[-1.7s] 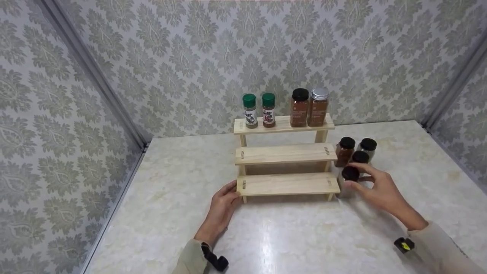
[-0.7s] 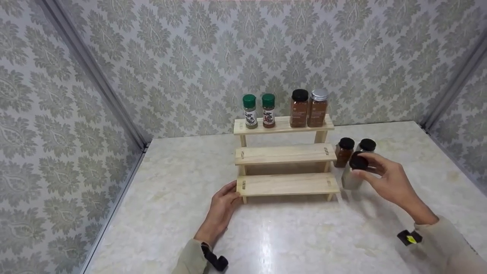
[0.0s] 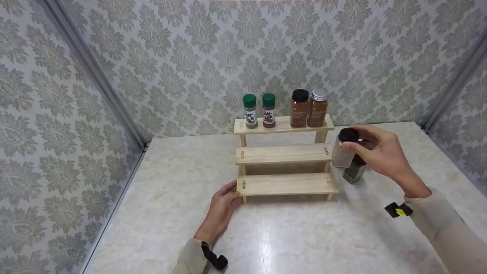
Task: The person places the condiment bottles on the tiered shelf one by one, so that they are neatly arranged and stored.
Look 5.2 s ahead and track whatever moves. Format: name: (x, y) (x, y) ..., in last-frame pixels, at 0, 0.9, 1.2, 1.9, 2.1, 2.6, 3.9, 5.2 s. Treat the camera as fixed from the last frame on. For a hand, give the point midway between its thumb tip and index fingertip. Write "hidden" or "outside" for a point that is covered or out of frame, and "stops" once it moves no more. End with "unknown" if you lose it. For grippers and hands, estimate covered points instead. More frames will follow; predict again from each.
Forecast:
black-capped jar of beige spice: (345, 148) (292, 136) (278, 136) (257, 137) (255, 141) stops
right hand: (341, 136) (285, 123) (272, 123) (249, 125) (248, 128) (246, 130) (305, 124) (350, 154)

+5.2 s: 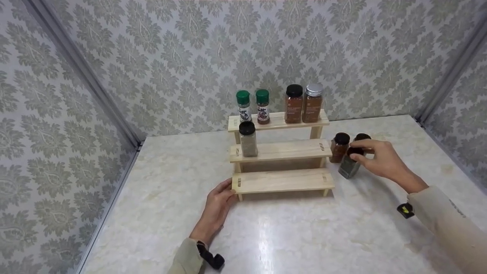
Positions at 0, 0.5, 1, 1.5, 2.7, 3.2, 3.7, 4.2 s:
black-capped jar of dark green herbs: (351, 163) (351, 163) (351, 163) (349, 163) (326, 135) (291, 135) (271, 137) (269, 138)
right hand: (345, 149) (344, 150) (348, 153) (348, 151) (322, 124) (285, 123) (264, 126) (261, 128)

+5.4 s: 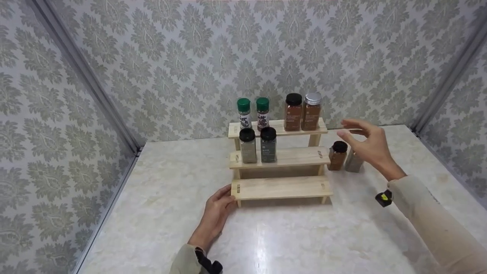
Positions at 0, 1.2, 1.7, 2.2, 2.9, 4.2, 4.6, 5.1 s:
black-capped jar of pale gray spice: (354, 160) (356, 157) (356, 156) (358, 156) (364, 141) (314, 135) (302, 138) (295, 144)
right hand: (335, 126) (352, 147) (352, 148) (354, 146) (360, 131) (308, 124) (296, 127) (289, 132)

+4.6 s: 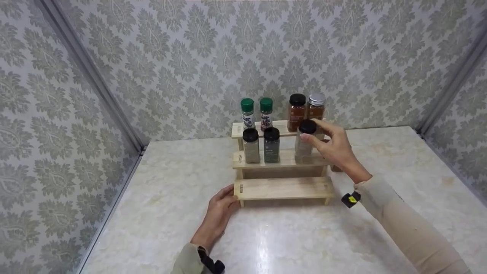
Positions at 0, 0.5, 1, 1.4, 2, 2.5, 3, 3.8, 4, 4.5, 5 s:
black-capped jar of reddish-brown spice: (341, 155) (341, 155) (341, 155) (341, 155) (341, 155) (341, 155) (342, 156) (342, 156) (342, 156) (342, 155) (346, 146)
right hand: (299, 128) (292, 133) (292, 134) (295, 132) (328, 126) (336, 132) (336, 141) (336, 146) (335, 147) (336, 144) (342, 134)

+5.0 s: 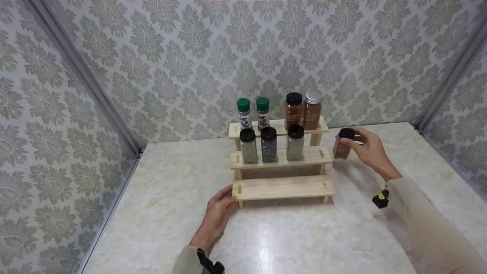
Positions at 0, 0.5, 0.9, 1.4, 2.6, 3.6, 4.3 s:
black-capped jar of reddish-brown spice: (343, 144) (350, 131) (347, 129) (338, 130) (317, 140) stops
right hand: (339, 132) (346, 118) (344, 115) (334, 117) (312, 126) stops

